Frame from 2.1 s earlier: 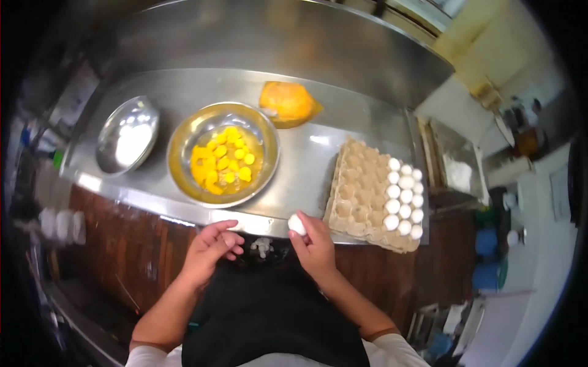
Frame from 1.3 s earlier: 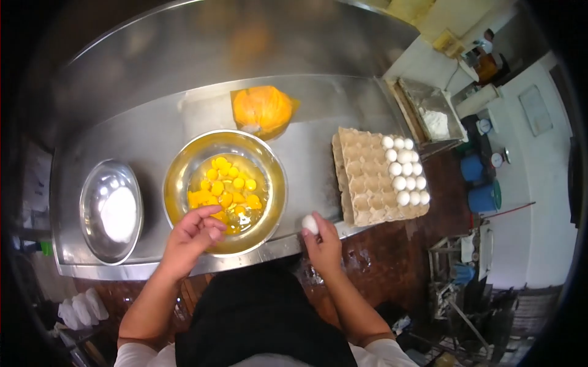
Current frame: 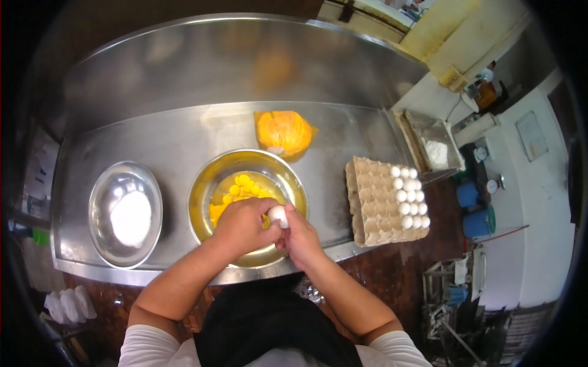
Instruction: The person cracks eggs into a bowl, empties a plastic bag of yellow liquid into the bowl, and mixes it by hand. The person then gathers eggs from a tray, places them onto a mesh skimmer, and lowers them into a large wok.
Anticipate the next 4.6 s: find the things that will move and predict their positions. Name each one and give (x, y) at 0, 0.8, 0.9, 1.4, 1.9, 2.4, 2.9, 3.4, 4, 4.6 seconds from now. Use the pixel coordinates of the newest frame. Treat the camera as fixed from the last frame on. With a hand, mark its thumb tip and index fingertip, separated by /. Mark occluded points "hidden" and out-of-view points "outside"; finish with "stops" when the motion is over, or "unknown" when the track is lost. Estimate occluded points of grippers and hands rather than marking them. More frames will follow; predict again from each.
white egg: (278, 216) (274, 206) (277, 205) (328, 295) hidden hidden hidden hidden hidden hidden
white egg: (409, 184) (409, 184) (409, 184) (409, 184) (409, 184) (409, 184) (415, 185) (406, 181) (428, 211) hidden
left hand: (279, 227)/(278, 210) (264, 219)/(273, 197) (268, 218)/(274, 186) (255, 240)/(254, 212) (262, 269)/(258, 246) (200, 236)/(187, 216) (238, 259)/(221, 235) (258, 278)/(240, 258) (369, 325)/(393, 300) outside
right hand: (291, 206)/(273, 213) (285, 203)/(281, 199) (287, 202)/(281, 198) (326, 282)/(313, 291) (313, 278)/(319, 267) (324, 284)/(324, 274) (409, 185)/(417, 183) (394, 185)/(401, 173) (379, 285)/(386, 283) outside

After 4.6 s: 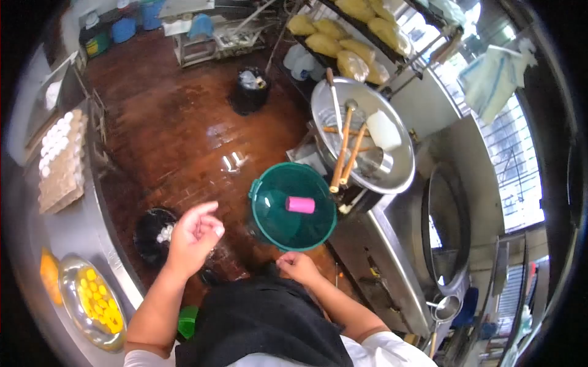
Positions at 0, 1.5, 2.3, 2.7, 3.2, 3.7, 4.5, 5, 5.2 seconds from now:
pink plastic cup: (300, 205) (277, 253) (238, 293) (229, 287) (240, 260) (293, 225) (274, 243) hidden hidden
left hand: (219, 230)/(215, 207) (244, 236)/(247, 233) (228, 279)/(239, 272) (221, 281)/(214, 278) (237, 265)/(213, 261) (279, 245)/(261, 245) (230, 272)/(218, 264) (145, 263)/(141, 253) (117, 248)/(109, 241)
right hand: (279, 263)/(281, 263) (278, 255)/(283, 245) (253, 289)/(261, 281) (232, 245)/(230, 250) (227, 253)/(223, 252) (300, 226)/(303, 224) (193, 187)/(184, 191) (85, 217)/(83, 215) (56, 238)/(54, 238)

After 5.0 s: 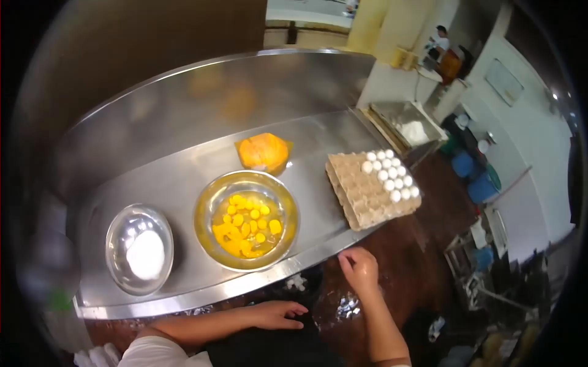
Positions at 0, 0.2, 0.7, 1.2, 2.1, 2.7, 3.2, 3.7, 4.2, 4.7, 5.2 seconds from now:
plastic bag of yellow liquid: (263, 152) (263, 152) (263, 150) (286, 150) (296, 196) (255, 212) (259, 205) (251, 213) (251, 210) (249, 217) (248, 211)
left hand: (301, 327)/(306, 312) (319, 307)/(320, 288) (290, 289)/(289, 269) (292, 274)/(292, 254) (277, 181)/(271, 180) (232, 199)/(232, 204) (226, 181)/(232, 184) (226, 192)/(231, 193) (232, 193)/(228, 192) (221, 199)/(221, 196) (215, 201)/(217, 196)
right hand: (343, 259)/(345, 256) (320, 206)/(319, 202) (267, 169)/(266, 162) (289, 129)/(289, 127) (282, 166)/(289, 168) (230, 189)/(242, 183) (234, 174)/(238, 173) (241, 193)/(240, 195) (234, 188)/(234, 191) (233, 191)/(231, 195) (242, 178)/(239, 182)

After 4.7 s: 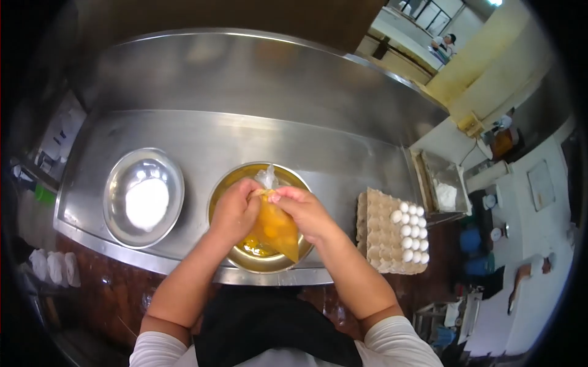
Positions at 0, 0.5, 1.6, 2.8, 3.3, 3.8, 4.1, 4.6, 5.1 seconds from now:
plastic bag of yellow liquid: (274, 223) (274, 218) (269, 230) (296, 258) (299, 258) (291, 235) (287, 226) (283, 225) (291, 214)
left hand: (256, 197)/(256, 194) (248, 196)/(253, 192) (269, 240)/(267, 209) (292, 246)/(314, 253) (295, 248)/(320, 258) (286, 213)/(310, 219) (280, 204)/(302, 209) (282, 202)/(301, 209) (282, 222)/(310, 230)
right hand: (273, 196)/(267, 198) (289, 189)/(282, 190) (292, 193)/(287, 196) (300, 208)/(300, 210) (294, 210)/(296, 215) (314, 207)/(316, 213) (315, 221)/(314, 218) (292, 235)/(300, 226) (314, 202)/(312, 200)

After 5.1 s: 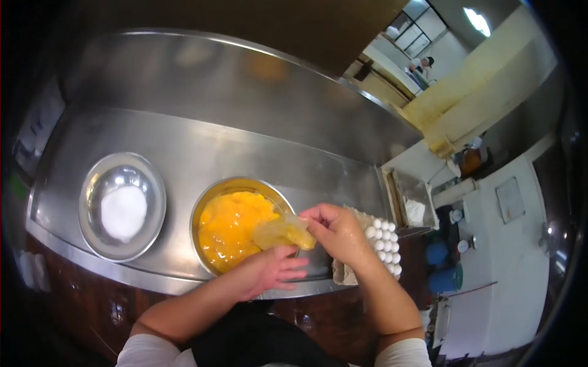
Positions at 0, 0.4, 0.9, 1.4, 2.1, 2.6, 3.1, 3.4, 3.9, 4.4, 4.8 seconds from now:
plastic bag of yellow liquid: (284, 233) (285, 229) (287, 223) hidden hidden (281, 225) (279, 226) (283, 229) (288, 237) (288, 244) (295, 245)
left hand: (279, 242)/(300, 248) (310, 236)/(311, 221) (287, 227)/(290, 224) (289, 229)/(293, 223) (285, 227)/(292, 222) (277, 232)/(286, 223) (272, 231)/(282, 222) (268, 232)/(279, 226) stops
right hand: (307, 222)/(304, 219) (295, 225)/(299, 223) (297, 226)/(293, 215) (298, 226)/(297, 218) (292, 226)/(300, 217) (296, 233)/(305, 230) (301, 233)/(313, 234) (310, 238)/(321, 239) (318, 251)/(328, 252) (314, 262)/(325, 264) (329, 266)/(339, 267)

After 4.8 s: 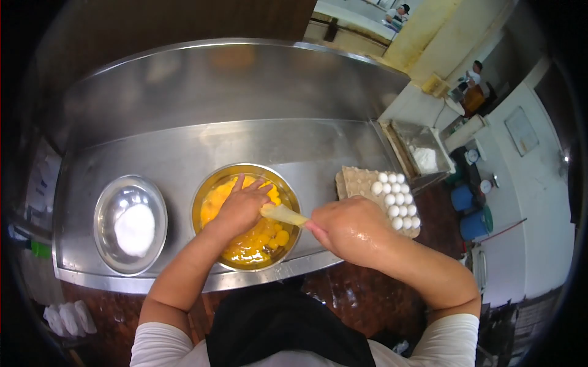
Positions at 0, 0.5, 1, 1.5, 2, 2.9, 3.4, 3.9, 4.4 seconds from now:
plastic bag of yellow liquid: (284, 216) (292, 223) (349, 290) hidden hidden hidden hidden hidden hidden
left hand: (258, 212)/(269, 205) (263, 211)/(266, 208) (250, 221)/(248, 200) (219, 219)/(220, 201) (218, 225)/(212, 210) (259, 240)/(257, 220) (335, 267)/(338, 251) (414, 267)/(414, 257) (337, 311)/(327, 305)
right hand: (312, 230)/(326, 229) (328, 240)/(344, 239) (371, 291)/(381, 294) (317, 275)/(318, 281) (288, 243)/(287, 254) (304, 261)/(304, 266) (384, 270)/(384, 267) (429, 244)/(429, 243) (360, 296)/(357, 293)

